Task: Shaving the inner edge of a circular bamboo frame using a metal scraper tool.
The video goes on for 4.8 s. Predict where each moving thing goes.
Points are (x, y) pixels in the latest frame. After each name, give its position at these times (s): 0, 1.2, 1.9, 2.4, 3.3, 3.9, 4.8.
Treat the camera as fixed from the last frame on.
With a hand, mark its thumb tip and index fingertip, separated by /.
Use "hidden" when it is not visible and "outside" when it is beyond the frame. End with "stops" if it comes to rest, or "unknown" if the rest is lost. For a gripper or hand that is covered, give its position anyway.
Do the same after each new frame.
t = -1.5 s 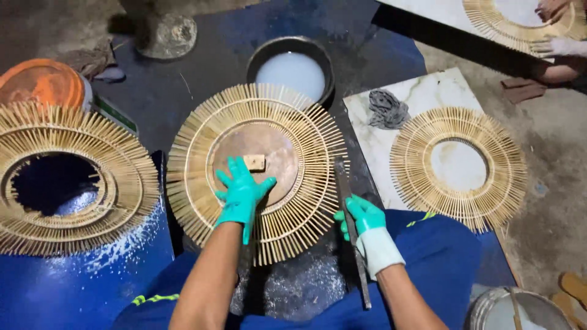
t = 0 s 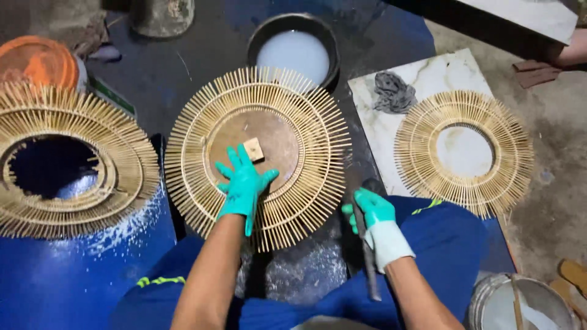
round bamboo sunburst frame with wooden center disc: (257, 156) (257, 145) (259, 144) (259, 142) (256, 150) (258, 155) (261, 150)
long dark metal scraper: (363, 229) (358, 205) (365, 220) (366, 224) (354, 216) (365, 228) (362, 220)
left hand: (277, 173)/(238, 144) (272, 171)/(243, 134) stops
right hand: (355, 192)/(351, 189) (356, 177)/(351, 175) (360, 189)/(354, 190) (361, 196)/(354, 195) (352, 184)/(345, 183) (358, 191)/(350, 193) (357, 189)/(350, 192)

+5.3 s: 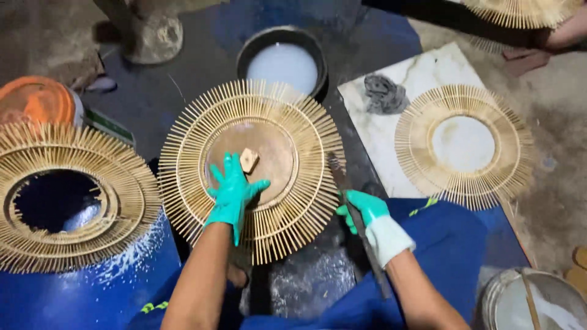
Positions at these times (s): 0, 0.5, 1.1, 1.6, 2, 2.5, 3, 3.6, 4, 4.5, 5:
long dark metal scraper: (359, 224) (361, 225) (355, 220) (356, 228) (355, 235) (353, 230) (352, 227) (349, 230) (354, 227) (413, 176) (353, 218)
left hand: (268, 181)/(233, 150) (267, 188)/(236, 153) (268, 181)/(234, 150) (262, 184)/(238, 146) (263, 187)/(224, 154) (264, 185)/(226, 153) (267, 187)/(229, 157) (270, 186)/(231, 162) (270, 191)/(232, 159) (262, 198)/(233, 169) (260, 194)/(223, 168)
right hand: (347, 189)/(340, 193) (350, 187)/(343, 190) (349, 190)/(340, 193) (348, 197)/(340, 198) (343, 201)/(334, 202) (343, 196)/(336, 197) (342, 199)/(337, 195) (340, 199)/(337, 193) (343, 196)/(338, 195) (418, 162)/(415, 143) (346, 191)/(338, 182)

